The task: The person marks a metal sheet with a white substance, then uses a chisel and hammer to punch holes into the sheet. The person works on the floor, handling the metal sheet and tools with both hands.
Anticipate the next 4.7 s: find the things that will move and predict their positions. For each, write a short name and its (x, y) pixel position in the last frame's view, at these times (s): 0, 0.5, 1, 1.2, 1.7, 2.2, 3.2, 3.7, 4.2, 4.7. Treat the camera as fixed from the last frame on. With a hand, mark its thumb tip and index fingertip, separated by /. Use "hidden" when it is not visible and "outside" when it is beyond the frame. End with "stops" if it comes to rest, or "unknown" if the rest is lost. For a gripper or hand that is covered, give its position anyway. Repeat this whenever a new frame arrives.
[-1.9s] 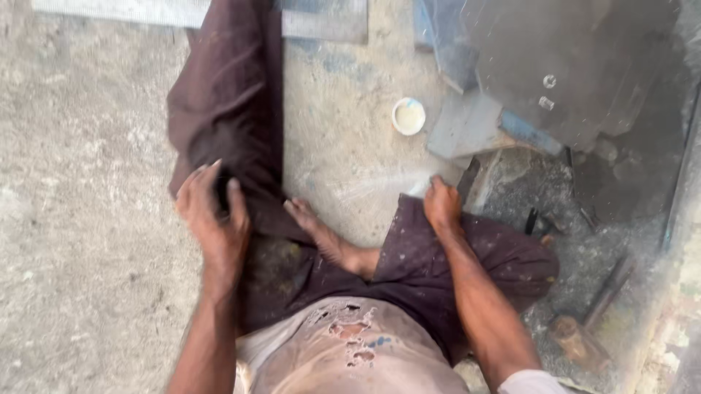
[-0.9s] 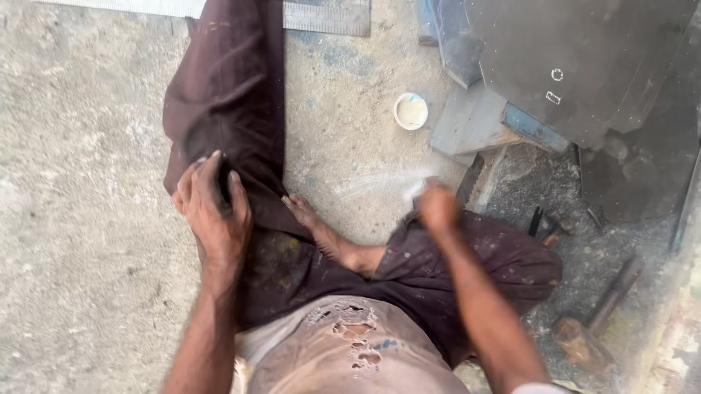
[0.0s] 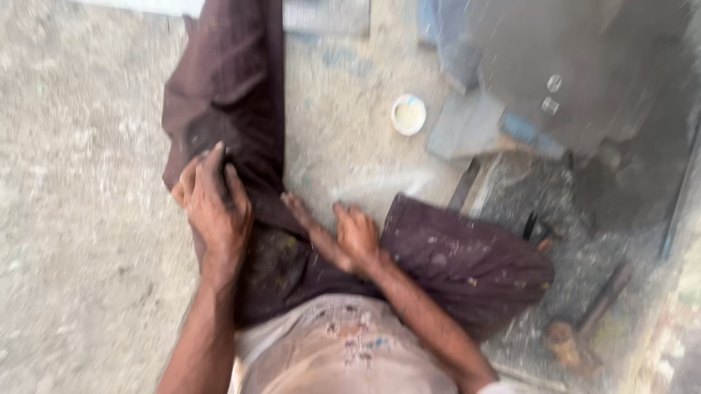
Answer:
short steel chisel: hidden hidden (429, 261) (439, 287) (437, 293) (414, 254) (417, 204) (418, 188) (391, 280) (311, 285)
left hand: (227, 172)/(218, 151) (231, 180)/(216, 159) (410, 267)/(413, 235) (424, 293)/(432, 262) (429, 308)/(438, 283) (401, 247)/(401, 241) (233, 190)/(221, 172) (240, 194)/(229, 178) (373, 300)/(389, 266) (324, 308)/(322, 286)
right hand: (367, 202)/(363, 196) (387, 194)/(384, 186) (438, 258)/(429, 236) (453, 283)/(440, 259) (450, 299)/(445, 273) (407, 261)/(417, 244) (382, 194)/(381, 190) (406, 188)/(407, 180) (385, 288)/(391, 275) (539, 353)/(550, 342)

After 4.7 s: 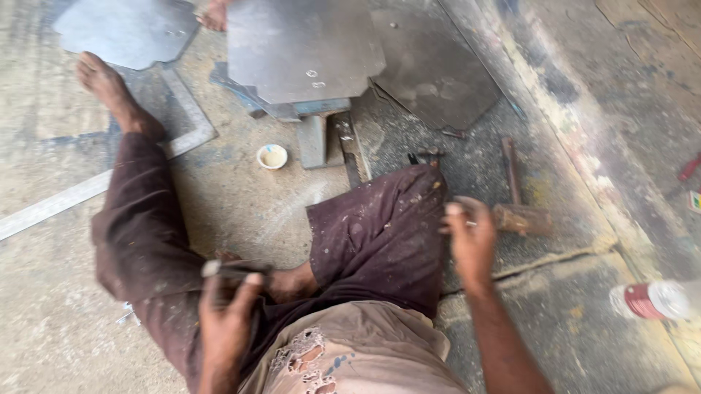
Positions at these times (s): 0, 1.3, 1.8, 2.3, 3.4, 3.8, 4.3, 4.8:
short steel chisel: (233, 270) hidden hidden hidden (296, 41) (299, 47) (302, 50) (305, 51)
left hand: (253, 280)/(247, 270) (167, 117)/(157, 118) (166, 26)/(155, 26) (155, 295)/(143, 304) (302, 44)/(305, 54) (304, 48)/(307, 62) (305, 53)/(307, 61) (307, 55)/(307, 62)
right hand: (450, 213)/(455, 202) (448, 248)/(468, 237) (446, 235)/(471, 229) (449, 248)/(475, 241) (445, 219)/(444, 208) (449, 226)/(453, 221) (442, 223)/(453, 214) (441, 224)/(453, 211)

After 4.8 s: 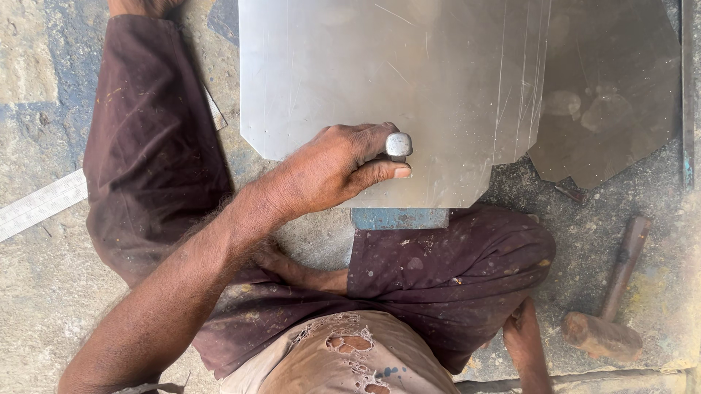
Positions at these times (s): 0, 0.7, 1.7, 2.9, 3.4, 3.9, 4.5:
short steel chisel: (399, 149) (400, 149) (399, 159) (404, 166) (395, 159) (397, 164) (399, 168)
ball-peen hammer with red handle: hidden hidden hidden (687, 203) (530, 204) outside (495, 206)
left hand: (404, 177)/(396, 159) (406, 179)/(395, 160) (403, 183)/(396, 162) (407, 200)/(396, 167) (402, 194)/(393, 166) (404, 196)/(393, 168) (405, 200)/(389, 169)
right hand: (496, 306)/(515, 285) (497, 305)/(513, 286) (488, 304)/(498, 291) outside (536, 360)/(570, 298) outside outside/(580, 315)

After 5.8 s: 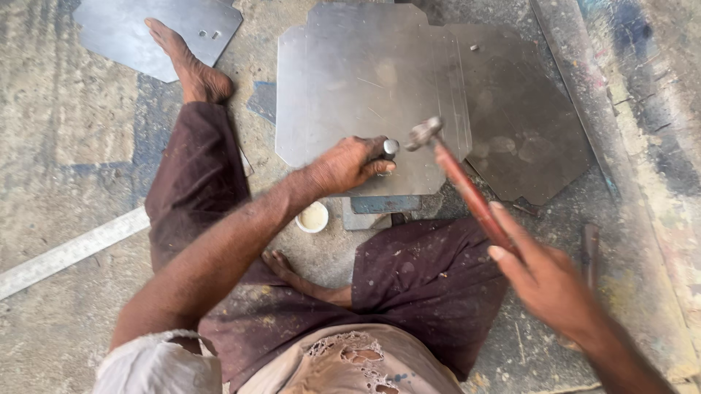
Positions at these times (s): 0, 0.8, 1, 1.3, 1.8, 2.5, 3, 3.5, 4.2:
ball-peen hammer with red handle: (466, 188) (468, 194) (485, 196) (506, 194) (468, 197) (510, 196) (543, 192) (475, 187) (466, 192)
right hand: (497, 257)/(509, 215) (525, 270)/(535, 227) (506, 263)/(517, 215) (527, 278)/(539, 231) (505, 268)/(514, 221) (528, 284)/(539, 235) (556, 282)/(571, 227) (510, 267)/(517, 217) (519, 264)/(525, 224)

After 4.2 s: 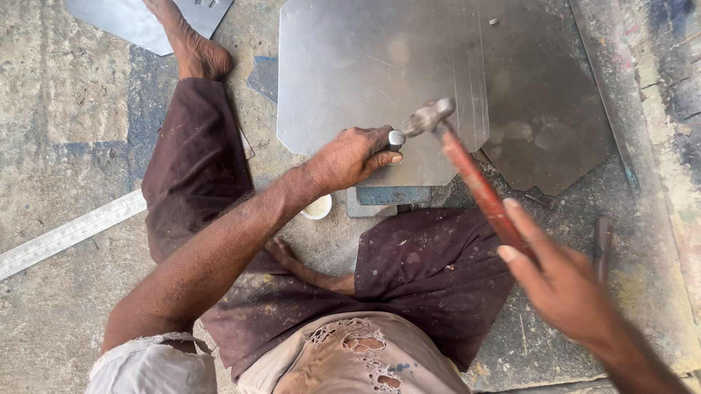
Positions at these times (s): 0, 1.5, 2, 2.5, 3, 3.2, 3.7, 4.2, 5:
ball-peen hammer with red handle: (474, 181) hidden (520, 174) (493, 184) (469, 192) (512, 189) (530, 205) hidden hidden
right hand: (526, 259)/(535, 217) (633, 291)/(681, 245) (536, 264)/(552, 209) (630, 314)/(662, 262) (520, 273)/(528, 227) (531, 280)/(545, 232) (534, 293)/(550, 241) (622, 320)/(628, 275) (581, 281)/(616, 211)

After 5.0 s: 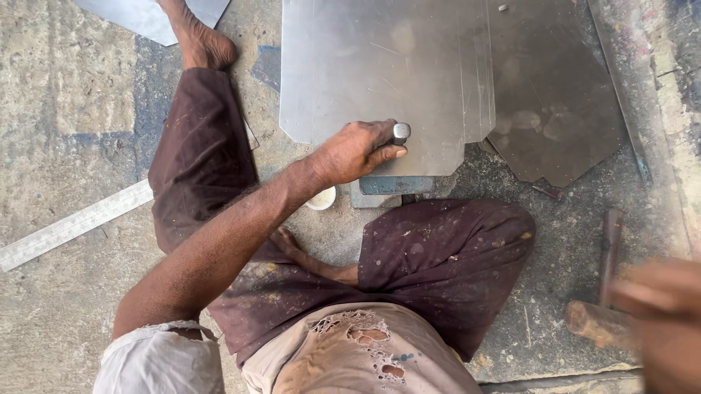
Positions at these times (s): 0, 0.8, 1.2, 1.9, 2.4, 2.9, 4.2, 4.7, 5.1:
short steel chisel: (400, 135) (408, 137) (403, 133) (404, 127) (414, 137) (401, 134) (412, 136) (364, 118) (373, 131)
ball-peen hammer with red handle: hidden (528, 158) (602, 166) (553, 170) (573, 170) (593, 170) outside (549, 184) (506, 207)
left hand: (403, 152)/(392, 142) (409, 155)/(400, 139) (409, 151)/(398, 143) (412, 145)/(402, 136) (416, 153)/(405, 138) (405, 151)/(392, 141) (414, 155)/(402, 143) (377, 123)/(370, 115) (385, 136)/(374, 135)
right hand: (586, 264)/(624, 193) (537, 257)/(551, 202) (585, 268)/(606, 215) (558, 255)/(578, 207) (566, 264)/(587, 206) (595, 266)/(606, 239) (599, 267)/(610, 237) (540, 272)/(563, 222) (513, 284)/(529, 240)

